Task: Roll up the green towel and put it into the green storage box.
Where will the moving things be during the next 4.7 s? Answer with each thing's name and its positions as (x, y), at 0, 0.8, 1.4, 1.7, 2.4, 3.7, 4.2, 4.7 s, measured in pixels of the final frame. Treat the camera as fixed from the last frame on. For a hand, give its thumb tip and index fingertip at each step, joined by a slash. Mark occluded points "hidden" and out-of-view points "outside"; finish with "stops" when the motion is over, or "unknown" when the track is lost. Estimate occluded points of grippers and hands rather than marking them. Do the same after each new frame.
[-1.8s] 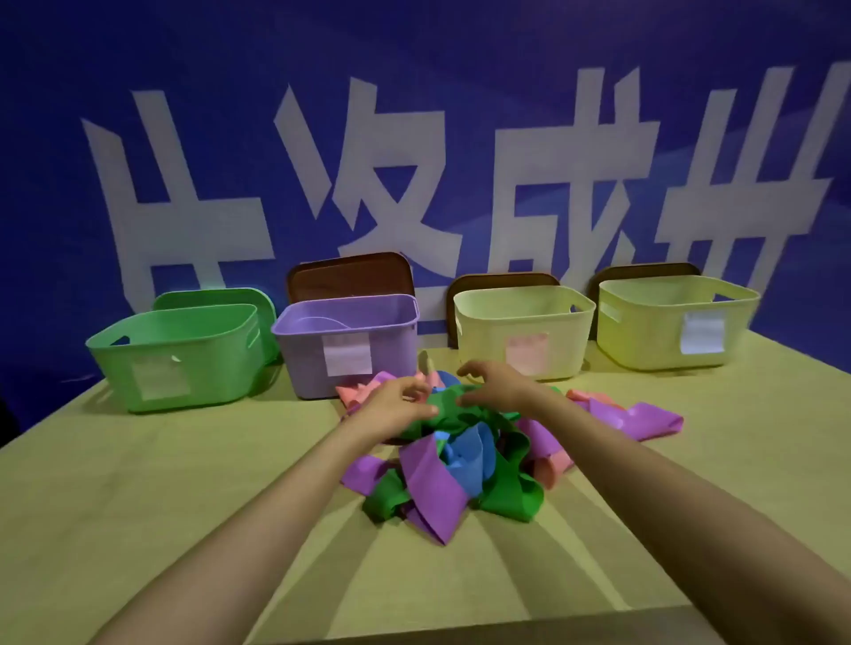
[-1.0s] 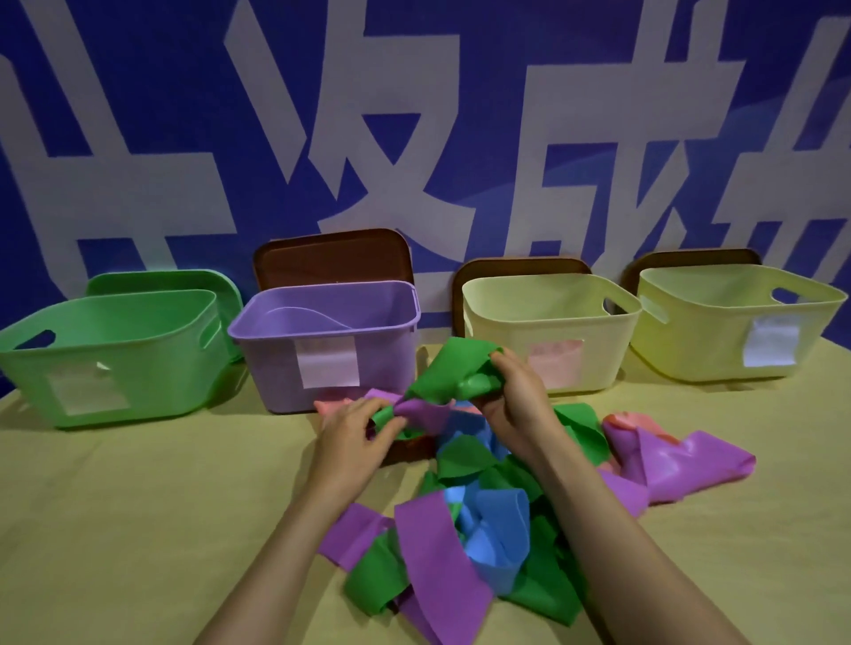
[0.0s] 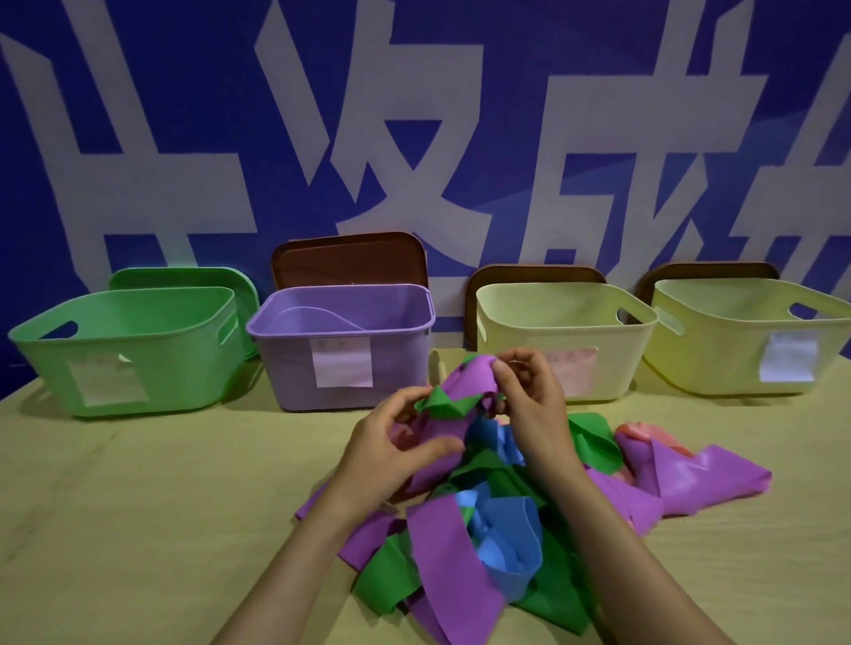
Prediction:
green band-like towel: (449, 396) (472, 401) (456, 394) (390, 368) (479, 399) (453, 322) (466, 353) (416, 333)
purple band-like towel: (455, 406) (428, 431) (420, 430) (372, 429) (408, 404) (381, 438) (420, 445) (383, 422)
left hand: (458, 441)/(444, 399) (422, 397)/(413, 398) (438, 415)/(427, 418) (354, 375)/(359, 376) (389, 393)/(386, 380) (423, 334)/(424, 335) (440, 332)/(452, 337) (388, 293)/(400, 286)
right hand: (494, 360)/(491, 358) (484, 373)/(479, 381) (454, 383)/(453, 387) (510, 353)/(505, 356) (500, 358)/(496, 360) (469, 293)/(468, 290) (476, 296)/(483, 303) (473, 335)/(469, 346)

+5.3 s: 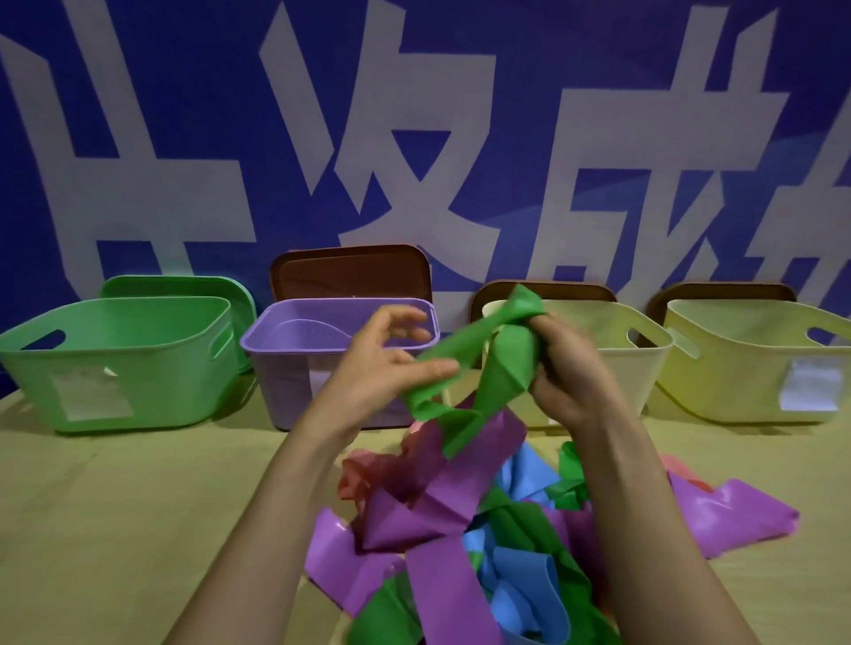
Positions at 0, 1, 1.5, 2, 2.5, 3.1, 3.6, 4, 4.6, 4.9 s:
green band-like towel: (489, 362) (467, 375) (489, 374) (486, 413) (505, 406) (474, 356) (419, 344) (430, 370) (447, 405) (442, 405)
left hand: (452, 363)/(438, 324) (413, 356)/(408, 298) (438, 345)/(425, 338) (468, 340)/(461, 338) (446, 331)/(451, 342) (480, 278)/(477, 283) (382, 176)/(376, 177) (469, 323)/(441, 313) (455, 319)/(420, 317) (448, 311)/(447, 289)
right hand: (515, 313)/(499, 303) (522, 353)/(500, 352) (504, 316)/(487, 320) (487, 353)/(496, 346) (587, 271)/(531, 254) (514, 251)/(496, 192) (444, 389)/(428, 379) (475, 293)/(464, 275) (480, 300)/(483, 290) (467, 313)/(463, 297)

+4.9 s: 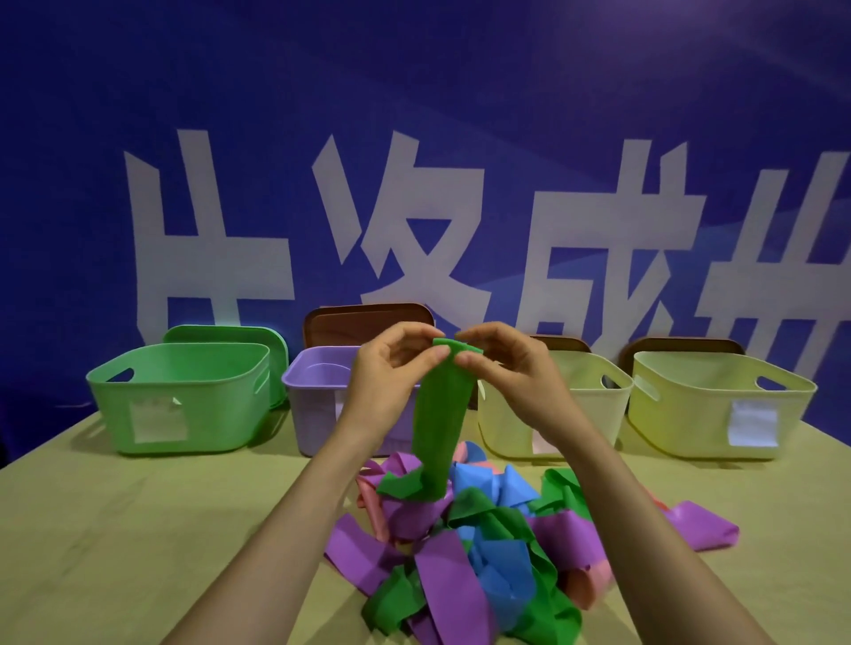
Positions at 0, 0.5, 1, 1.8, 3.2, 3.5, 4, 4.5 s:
green band-like towel: (440, 415) (466, 311) (464, 356) (477, 581) (469, 468) (470, 469) (465, 463) (474, 454)
left hand: (445, 351)/(444, 336) (457, 399)/(463, 394) (476, 337)/(485, 335) (451, 437)/(450, 433) (452, 368)/(458, 362) (460, 373)/(459, 361) (459, 366)/(462, 358) (470, 368)/(476, 363)
right hand: (457, 352)/(455, 342) (500, 207)/(497, 207) (475, 247)/(471, 247) (460, 431)/(459, 430) (467, 361)/(459, 352) (467, 364)/(463, 354) (469, 361)/(463, 353) (475, 362)/(471, 351)

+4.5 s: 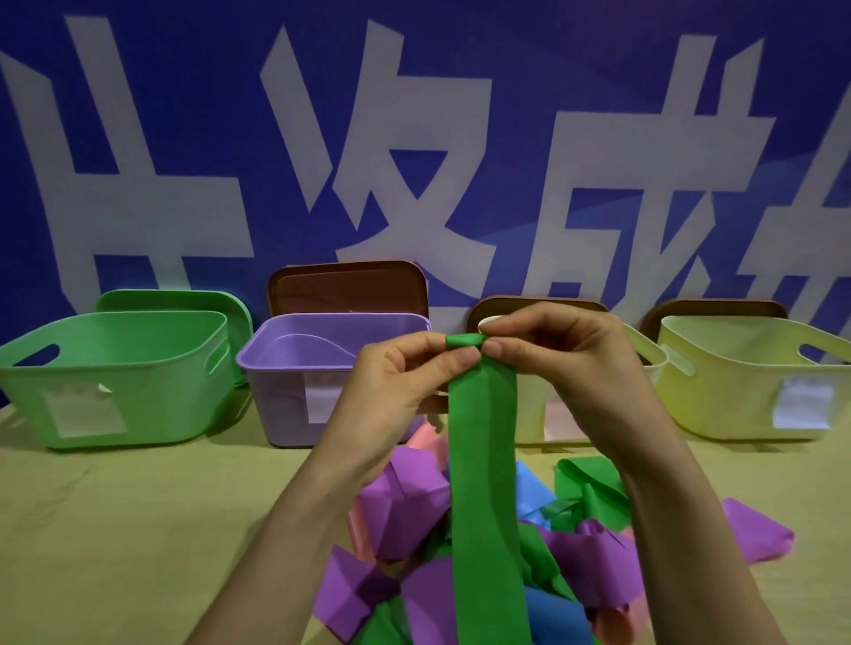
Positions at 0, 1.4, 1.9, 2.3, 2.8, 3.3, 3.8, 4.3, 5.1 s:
green band-like towel: (485, 485) (480, 486) (485, 485) (492, 485) (486, 473) (478, 447) (481, 453) (471, 414) (483, 430)
right hand: (487, 352)/(480, 333) (473, 376)/(472, 335) (479, 353)/(478, 346) (485, 369)/(477, 341) (487, 352)/(481, 348) (485, 366)/(488, 340) (485, 353)/(475, 355) (488, 364)/(486, 340) (481, 365)/(474, 347)

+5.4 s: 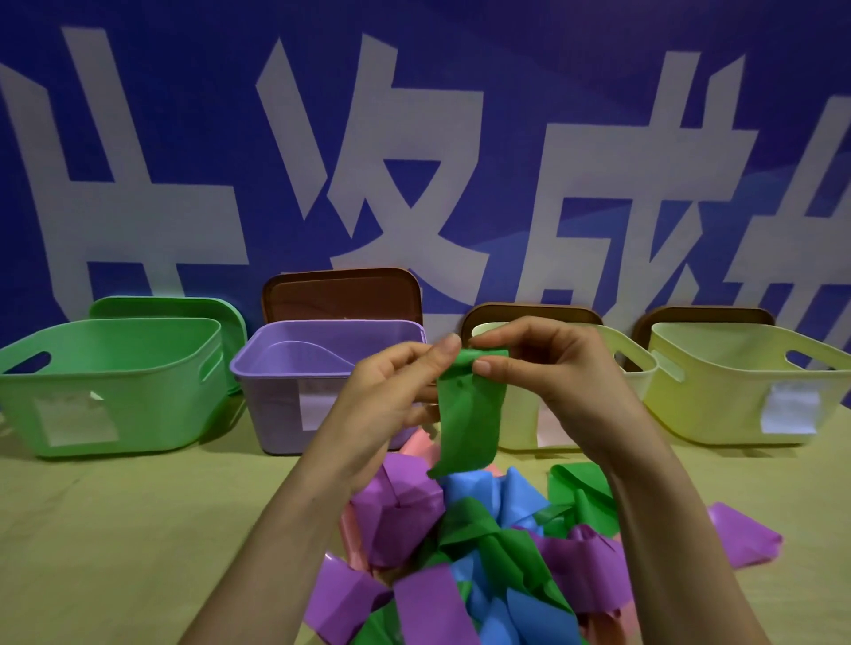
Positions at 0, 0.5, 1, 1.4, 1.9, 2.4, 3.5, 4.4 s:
green band-like towel: (469, 407) (469, 401) (474, 394) (463, 397) (461, 397) (471, 393) (467, 380) (437, 353)
left hand: (461, 350)/(469, 360) (456, 364)/(456, 348) (480, 381)/(483, 368) (467, 379)/(466, 357) (456, 365)/(466, 357) (469, 378)/(460, 347) (441, 377)/(459, 355) (441, 380)/(416, 351)
right hand: (471, 373)/(468, 348) (477, 354)/(471, 360) (492, 338)/(479, 339) (475, 363)/(468, 336) (478, 387)/(467, 340) (474, 375)/(467, 348) (460, 381)/(442, 345) (436, 369)/(442, 333)

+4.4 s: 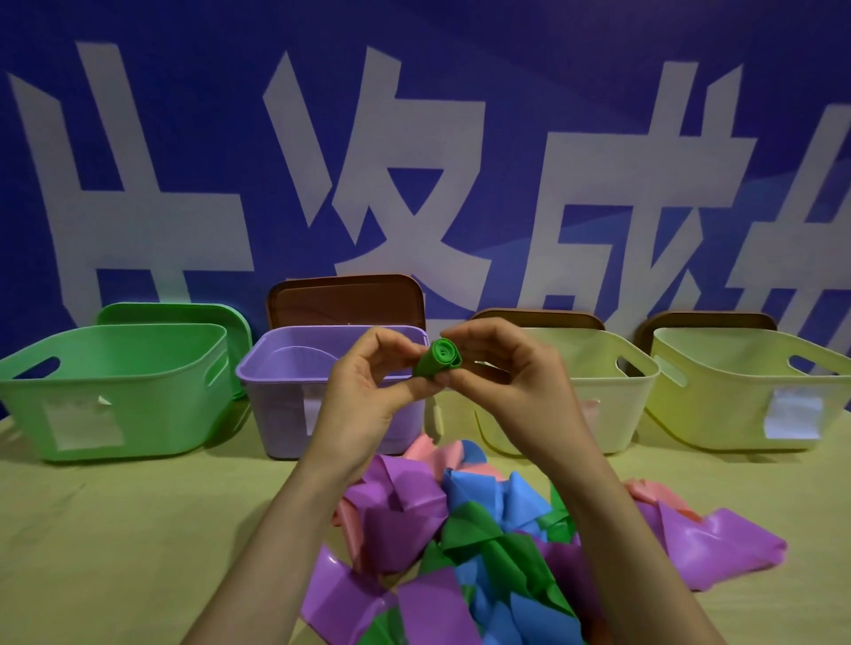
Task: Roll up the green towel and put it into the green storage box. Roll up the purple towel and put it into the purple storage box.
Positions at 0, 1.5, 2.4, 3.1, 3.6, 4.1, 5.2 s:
green band-like towel: (440, 358) (88, 329) (101, 402) (104, 401) (104, 401) (104, 401) hidden
purple band-like towel: (396, 512) (396, 512) (396, 512) (396, 512) (396, 512) (396, 512) (436, 402)
left hand: (444, 384)/(420, 356) (65, 324)/(88, 332) (123, 353)/(118, 385) (99, 325)/(94, 365) (195, 198)/(209, 204) (470, 410)/(475, 397) (426, 418)/(414, 398)
right hand: (440, 373)/(446, 338) (94, 332)/(102, 319) (91, 404)/(112, 397) (121, 371)/(114, 363) (246, 210)/(237, 205) (500, 345)/(493, 348) (446, 369)/(451, 367)

